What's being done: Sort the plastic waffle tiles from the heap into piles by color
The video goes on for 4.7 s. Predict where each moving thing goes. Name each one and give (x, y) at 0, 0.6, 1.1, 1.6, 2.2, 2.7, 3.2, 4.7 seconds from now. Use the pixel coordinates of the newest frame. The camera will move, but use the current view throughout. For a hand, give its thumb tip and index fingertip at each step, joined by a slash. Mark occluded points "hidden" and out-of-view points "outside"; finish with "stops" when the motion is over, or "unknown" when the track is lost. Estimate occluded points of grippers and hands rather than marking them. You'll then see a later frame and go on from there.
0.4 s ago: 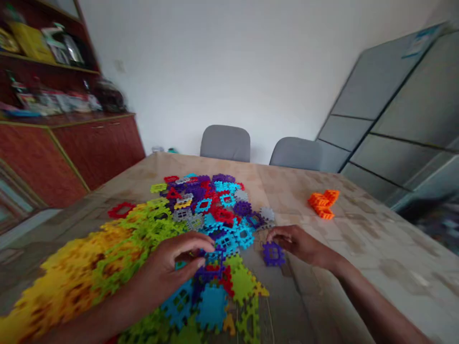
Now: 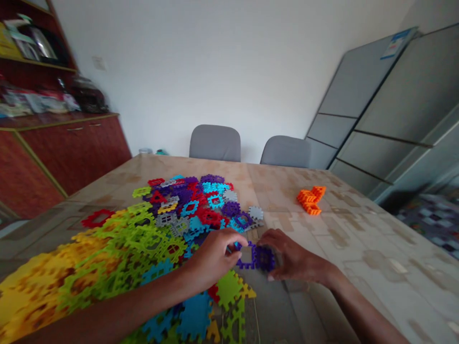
purple square frame tile: (247, 255) (254, 259) (257, 258) (247, 256) stops
purple square tile: (265, 258) (279, 254) (272, 254) (264, 250) (267, 256) stops
purple square cutout tile: (242, 221) (242, 221) (242, 221) (242, 221) (242, 221) (244, 221) (245, 222) (271, 241)
left hand: (235, 254)/(249, 248) (239, 260)/(254, 250) (254, 274)/(258, 249) (213, 221)/(223, 217) (206, 232)/(218, 222) (215, 245)/(229, 234) (214, 238)/(226, 233) (253, 238)/(250, 247)
right hand: (266, 284)/(257, 251) (289, 264)/(269, 245) (272, 249)/(268, 240) (266, 261)/(264, 247) (270, 264)/(260, 247) (241, 233)/(239, 212) (243, 228)/(242, 208) (278, 256)/(260, 221)

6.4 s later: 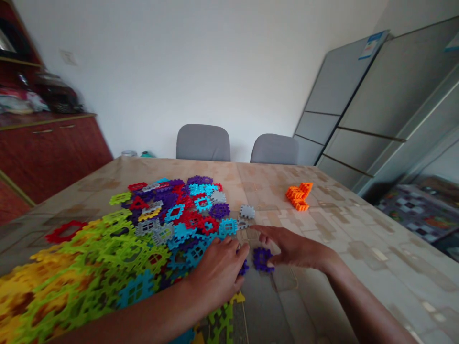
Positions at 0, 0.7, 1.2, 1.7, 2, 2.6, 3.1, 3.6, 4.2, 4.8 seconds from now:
purple square frame tile: (243, 267) (234, 265) stops
purple square patterned tile: (219, 210) (219, 210) (219, 210) (219, 211) (236, 212) (271, 252) (263, 258) stops
purple square tile with round hole: hidden hidden hidden hidden (216, 214) (216, 214) (218, 215) (221, 208) (237, 243) (241, 253)
left hand: (242, 276)/(247, 252) (172, 237)/(178, 233) (169, 249)/(178, 242) (180, 240)/(191, 235) (192, 225)/(200, 224) (219, 219)/(222, 210) (221, 217)/(223, 209) (227, 211)/(228, 200) (234, 247)/(247, 224) (249, 265)/(245, 249)
right hand: (270, 264)/(248, 229) (256, 251)/(240, 239) (241, 265)/(226, 239) (222, 220)/(211, 207) (234, 210)/(226, 207) (276, 268)/(264, 232) (272, 276)/(255, 235) (269, 274)/(257, 234) (267, 248)/(260, 232) (270, 245)/(260, 234)

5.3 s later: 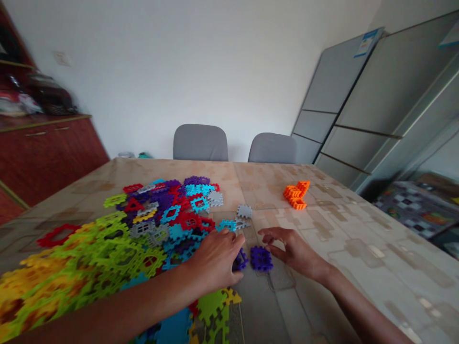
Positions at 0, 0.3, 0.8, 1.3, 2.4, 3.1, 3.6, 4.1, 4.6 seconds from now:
purple square tile with round hole: (239, 260) (234, 261) (230, 263) stops
purple window tile: hidden hidden hidden hidden hidden (200, 227) (193, 258) (204, 251) (257, 237)
left hand: (240, 274)/(240, 250) (235, 274)/(240, 241) (139, 325)/(166, 289) (152, 292)/(168, 283) (159, 275)/(167, 265) (160, 280)/(163, 278) (153, 286)/(158, 282) (188, 266)/(210, 224) (203, 259)/(219, 233)
right hand: (266, 247)/(257, 237) (266, 246)/(257, 237) (225, 332)/(206, 302) (212, 254)/(187, 257) (207, 219)/(196, 215) (198, 226)/(197, 227) (208, 258)/(200, 258) (212, 269)/(209, 244) (262, 249)/(258, 235)

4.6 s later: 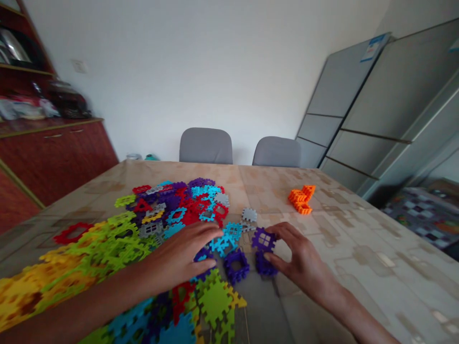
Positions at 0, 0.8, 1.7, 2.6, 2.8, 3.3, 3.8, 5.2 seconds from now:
purple square tile with round hole: (236, 266) (236, 266) (236, 266) (236, 266) (236, 266) (236, 266) (239, 267) (295, 242)
purple window tile: (263, 241) (266, 257) (266, 261) (267, 261) (267, 261) (267, 261) (268, 263) (307, 240)
left hand: (210, 261)/(225, 236) (199, 270)/(216, 240) (196, 271)/(215, 240) (204, 277)/(220, 245) (201, 284)/(221, 247) (205, 268)/(227, 231) (237, 286)/(248, 240) (295, 245)/(293, 232)
right hand: (268, 253)/(264, 238) (270, 275)/(259, 239) (270, 280)/(256, 241) (272, 277)/(257, 242) (272, 277)/(258, 243) (273, 277)/(260, 240) (275, 281)/(261, 239) (309, 251)/(297, 217)

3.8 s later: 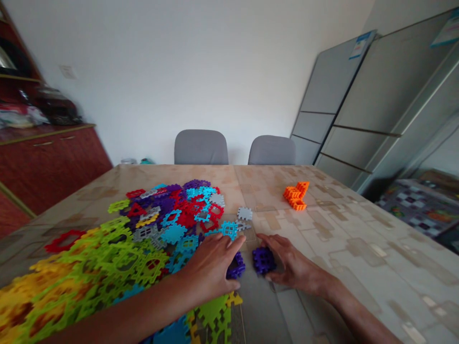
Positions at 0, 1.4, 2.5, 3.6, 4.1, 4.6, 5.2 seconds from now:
purple square tile with round hole: (235, 266) (290, 239) hidden (277, 228) stops
purple window tile: (263, 260) (299, 236) (296, 226) (287, 225) stops
left hand: (233, 285)/(243, 239) (290, 241)/(287, 228) unknown
right hand: (270, 278)/(256, 237) (304, 246)/(292, 214) (298, 234)/(292, 211) (276, 230)/(276, 210) (274, 231)/(269, 213) (244, 262)/(232, 246) (197, 280)/(186, 269)

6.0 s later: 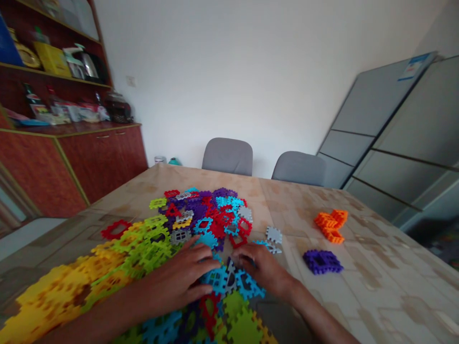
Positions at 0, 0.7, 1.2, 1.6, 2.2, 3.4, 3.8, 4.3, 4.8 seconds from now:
purple triangle tile: hidden (222, 244) (231, 275) (232, 279) (230, 275) (259, 297) (267, 309) (286, 298) (283, 297)
dark purple toothed tile: hidden hidden hidden (188, 319) (192, 291) (222, 293) (240, 290) stops
light blue frame tile: (249, 284) (249, 284) (249, 284) (249, 284) (236, 279) (253, 282) (262, 279) stops
left hand: (208, 287)/(222, 272) outside (183, 317)/(194, 324) (176, 334)/(203, 315) (187, 289)/(195, 286) (208, 297)/(214, 303) (234, 274)/(258, 282) (237, 302)/(256, 285) (232, 310)/(252, 287)
right hand: (241, 260)/(231, 265) (226, 252)/(224, 253) (236, 263)/(228, 268) (230, 268)/(229, 268) (236, 289)/(225, 268) (261, 277)/(265, 276) (281, 318)/(271, 307) (292, 295)/(284, 288) (292, 308)/(285, 297)

